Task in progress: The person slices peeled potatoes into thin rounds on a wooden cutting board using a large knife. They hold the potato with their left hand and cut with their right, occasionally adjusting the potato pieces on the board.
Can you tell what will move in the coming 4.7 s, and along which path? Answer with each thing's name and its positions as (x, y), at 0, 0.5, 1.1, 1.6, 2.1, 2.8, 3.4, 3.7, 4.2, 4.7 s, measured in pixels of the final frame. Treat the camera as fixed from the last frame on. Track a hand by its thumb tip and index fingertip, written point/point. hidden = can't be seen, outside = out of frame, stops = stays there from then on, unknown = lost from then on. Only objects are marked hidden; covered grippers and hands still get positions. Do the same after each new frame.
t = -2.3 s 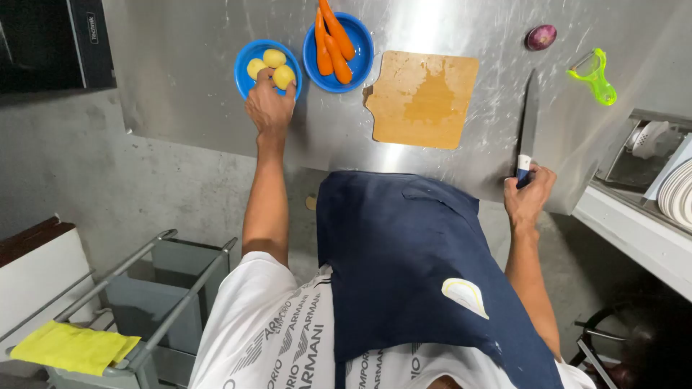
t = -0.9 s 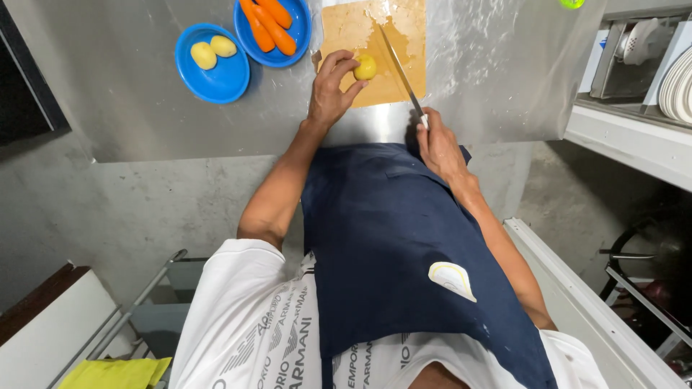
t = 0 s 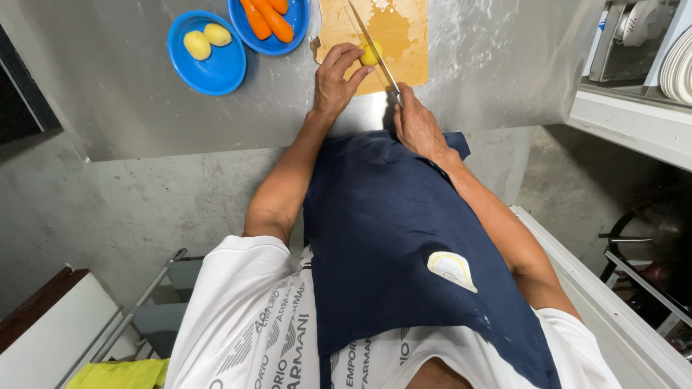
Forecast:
large kitchen knife: (378, 58) (378, 60) (383, 67) (381, 76) (394, 59) (438, 53) (414, 59) (394, 63) (388, 68) (387, 71)
left hand: (371, 68)/(364, 52) (368, 64)/(361, 50) (424, 15)/(417, 7) (419, 23)/(424, 0) (384, 76)/(365, 41) (370, 78)/(360, 41) (374, 70)/(364, 35) (373, 69)/(367, 49) (372, 66)/(371, 55) (374, 67)/(373, 56)
right hand: (400, 108)/(398, 87) (398, 111)/(399, 89) (396, 111)/(401, 100) (394, 111)/(400, 106) (402, 103)/(406, 92) (434, 92)/(436, 79) (423, 103)/(424, 90) (414, 109)/(416, 94) (411, 114)/(412, 96) (410, 118)/(411, 98)

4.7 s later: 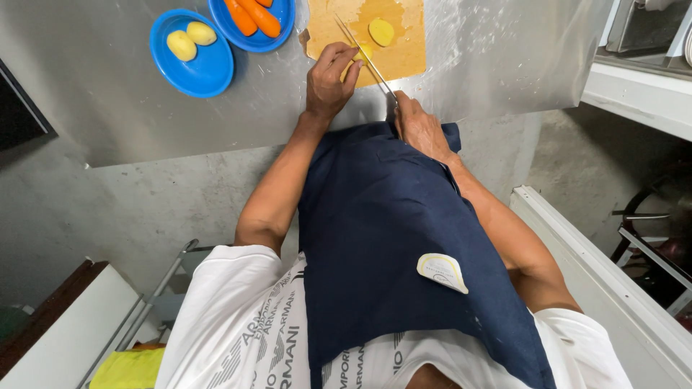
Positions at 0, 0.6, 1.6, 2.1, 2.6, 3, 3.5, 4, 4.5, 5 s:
large kitchen knife: (372, 65) (368, 59) (418, 42) (409, 47) (408, 42) (432, 41) (392, 46) (379, 67) stops
peeled potato: (361, 54) (365, 57) (340, 47) (359, 46) (370, 61) (365, 64) (376, 76) (382, 89) stops
left hand: (358, 62)/(356, 50) (365, 70)/(359, 54) (348, 61)/(339, 31) (361, 56)/(356, 31) (370, 70)/(369, 42) (369, 72)/(373, 38) (371, 72)/(383, 57) (373, 79)/(375, 83) stops
right hand: (398, 113)/(399, 92) (387, 99)/(394, 94) (422, 88)/(422, 76) (417, 90)/(409, 80) (398, 75)/(414, 55) (412, 81)/(430, 67) (383, 94)/(417, 72) (377, 101)/(420, 80) stops

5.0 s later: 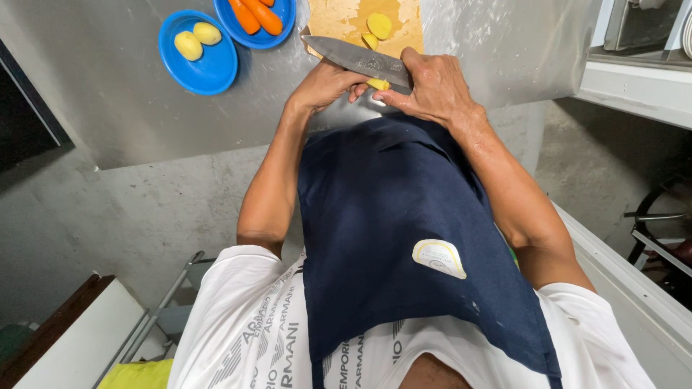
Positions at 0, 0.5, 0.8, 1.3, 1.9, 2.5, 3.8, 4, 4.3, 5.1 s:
large kitchen knife: (373, 64) (370, 72) (367, 81) (408, 31) (471, 8) (457, 26) (403, 37) (418, 41) (408, 45) (406, 42)
peeled potato: (377, 83) (379, 87) (377, 84) (376, 78) (360, 71) (358, 68) (362, 67) (354, 62) (356, 61) (352, 45)
left hand: (370, 77)/(373, 79) (372, 75)/(378, 81) (374, 86)/(391, 74) (371, 71)/(385, 69) (358, 78)/(370, 61) (358, 82)/(363, 59) (364, 80)/(371, 58) (354, 74)/(363, 51) (355, 67)/(366, 46) (352, 63)/(350, 33)
right hand: (374, 96)/(411, 76) (375, 94)/(412, 83) (380, 98)/(411, 88) (403, 68)/(433, 69) (466, 28)/(487, 18) (439, 51)/(456, 51) (384, 80)/(397, 61) (402, 77)/(413, 60) (395, 84)/(412, 71) (400, 80)/(413, 66)

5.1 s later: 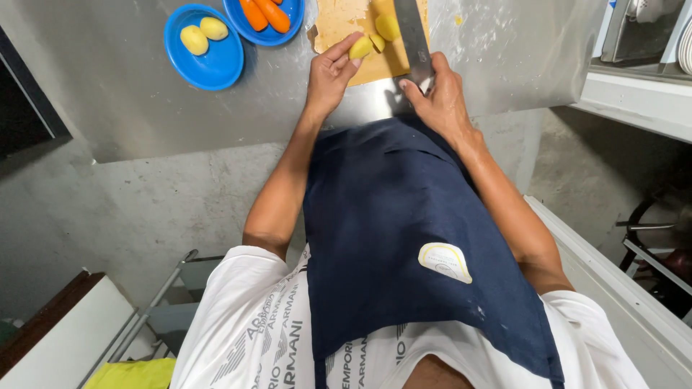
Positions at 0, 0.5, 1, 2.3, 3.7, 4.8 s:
large kitchen knife: (415, 46) (419, 54) (423, 53) (395, 64) stops
peeled potato: (360, 48) (341, 49) (341, 50) (350, 50) (361, 50) (359, 51)
left hand: (359, 64)/(359, 35) (346, 58)/(340, 38) (343, 71)/(336, 40) (351, 62)/(346, 45) (359, 59)/(362, 37) (358, 60)/(362, 38)
right hand: (407, 83)/(420, 69) (413, 90)/(421, 77) (419, 92)/(426, 78) (411, 102)/(413, 89) stops

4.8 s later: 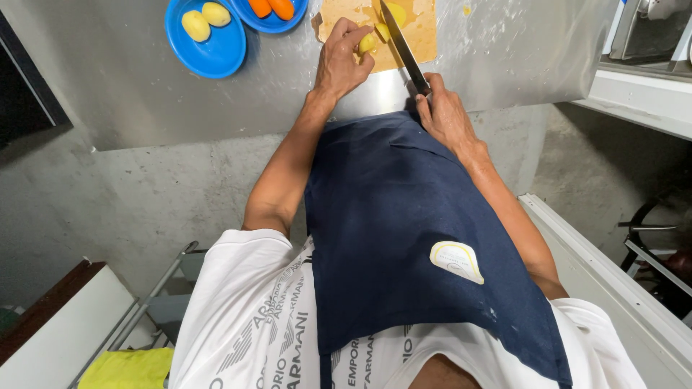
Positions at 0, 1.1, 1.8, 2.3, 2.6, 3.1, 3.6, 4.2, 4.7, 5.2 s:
large kitchen knife: (408, 57) (394, 53) (382, 59) (378, 59) (378, 59) (379, 60) (380, 60) (382, 63) (383, 57) (402, 58)
left hand: (365, 52)/(370, 29) (365, 50)/(358, 36) (366, 52)/(359, 49) (365, 53)/(358, 47) (365, 54)/(357, 48) (366, 55)/(359, 49) (365, 54)/(358, 48) (367, 56)/(361, 50) (372, 58)/(362, 48) (365, 51)/(351, 28)
right hand: (422, 97)/(423, 80) (413, 91)/(413, 77) (406, 99)/(405, 80) (405, 101)/(404, 80) (407, 101)/(405, 79) (406, 100)/(404, 79) (406, 102)/(403, 78) (410, 103)/(409, 91) (406, 97)/(408, 88) (413, 91)/(414, 91)

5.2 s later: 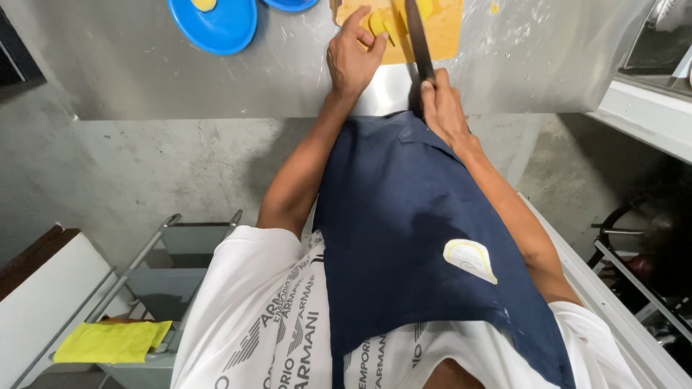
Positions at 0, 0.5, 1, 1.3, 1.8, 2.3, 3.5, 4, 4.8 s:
large kitchen knife: (419, 48) (443, 38) (458, 35) (458, 37) (435, 42) (421, 46) (489, 33) (527, 31) (515, 25)
peeled potato: (376, 24) (381, 31) (420, 45) (419, 50) (423, 68) (423, 73) (417, 60) (387, 24) (374, 5)
left hand: (380, 35)/(367, 8) (393, 32)/(389, 25) (418, 45)/(426, 24) (417, 51)/(424, 31) (423, 65)/(428, 63) (420, 70)/(426, 61) (413, 58)/(420, 47) (379, 32)/outside outside
right hand: (428, 84)/(428, 84) (428, 78)/(443, 70) (433, 54)/(448, 37) (432, 57)/(449, 35) (421, 87)/(456, 64) (416, 91)/(455, 71) (469, 51)/(491, 53) (512, 31)/(535, 21) (496, 36)/(524, 22)

